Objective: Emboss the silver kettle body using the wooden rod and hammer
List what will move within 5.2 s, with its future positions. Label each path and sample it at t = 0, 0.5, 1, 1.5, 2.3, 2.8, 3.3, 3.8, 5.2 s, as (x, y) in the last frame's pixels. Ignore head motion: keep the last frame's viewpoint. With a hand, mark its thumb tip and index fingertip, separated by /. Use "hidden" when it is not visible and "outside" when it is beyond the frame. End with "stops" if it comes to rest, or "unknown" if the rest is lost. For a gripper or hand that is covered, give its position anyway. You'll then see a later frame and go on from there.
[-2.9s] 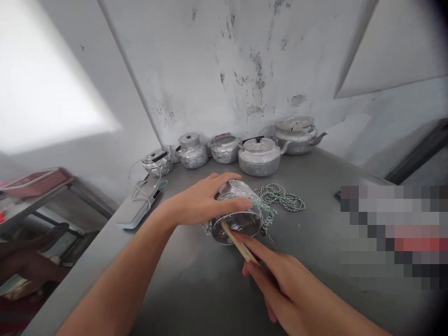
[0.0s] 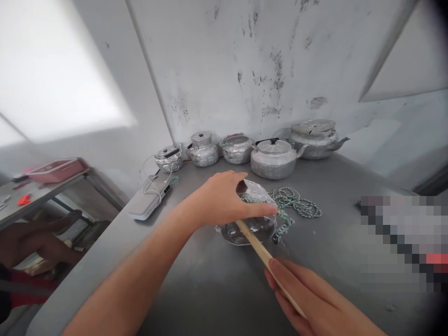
wooden rod: hidden hidden (270, 260) (274, 257) (283, 259) (288, 260) (284, 262) (284, 257) (280, 257)
left hand: (271, 209)/(248, 176) (276, 210)/(249, 176) (280, 209)/(249, 176) (281, 210)/(252, 181) (275, 204)/(248, 178) (279, 206)/(252, 180) (278, 205)/(248, 173) (273, 206)/(249, 173) (278, 205)/(247, 173)

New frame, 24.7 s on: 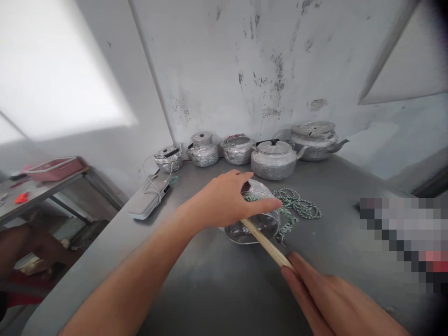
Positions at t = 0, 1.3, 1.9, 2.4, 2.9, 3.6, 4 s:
wooden rod: hidden hidden hidden (271, 249) (273, 250) (277, 255) (279, 259)

